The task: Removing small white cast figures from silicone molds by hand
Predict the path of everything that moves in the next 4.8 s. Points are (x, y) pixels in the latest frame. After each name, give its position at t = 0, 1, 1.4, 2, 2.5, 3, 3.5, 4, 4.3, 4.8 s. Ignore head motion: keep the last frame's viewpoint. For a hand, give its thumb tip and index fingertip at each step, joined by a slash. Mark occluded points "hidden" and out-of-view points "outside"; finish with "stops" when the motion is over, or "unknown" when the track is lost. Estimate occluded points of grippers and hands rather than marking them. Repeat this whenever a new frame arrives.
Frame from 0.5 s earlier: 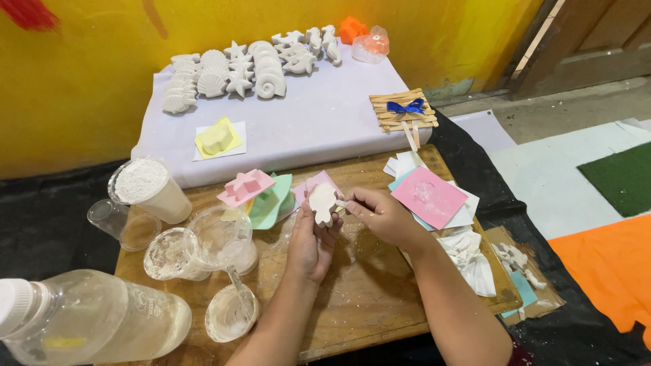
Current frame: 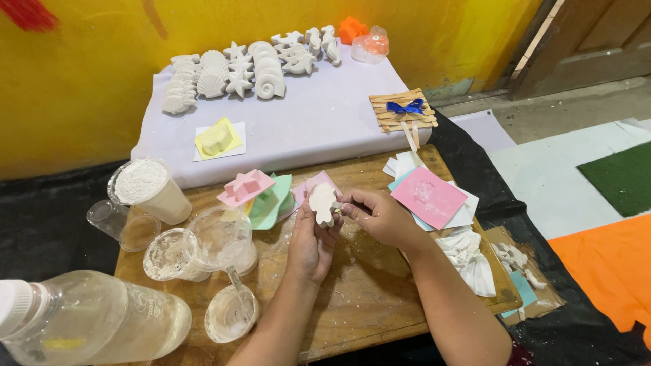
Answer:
white turtle-shaped cast figure: (322, 202) (328, 206) (329, 208) (330, 207) (331, 208) (331, 210) (331, 209) (337, 211) stops
small thin wooden stick: (341, 205) (345, 204) (347, 205) (349, 204) (346, 203) (349, 200) (350, 205) (369, 189) (367, 190) (372, 188)
left hand: (305, 205)/(315, 191) (309, 204)/(317, 187) (310, 204)/(319, 187) (310, 206)/(318, 188) (310, 207)/(316, 189) (312, 207)/(321, 190) (311, 206)/(330, 201) (319, 206)/(336, 204) stops
right hand: (344, 201)/(337, 210) (350, 204)/(350, 215) (352, 207)/(354, 216) (353, 203)/(354, 213) (351, 199)/(352, 209) (355, 199)/(351, 205) (356, 202)/(353, 209) (350, 199)/(356, 202) (352, 197)/(355, 202) (359, 188)/(359, 198)

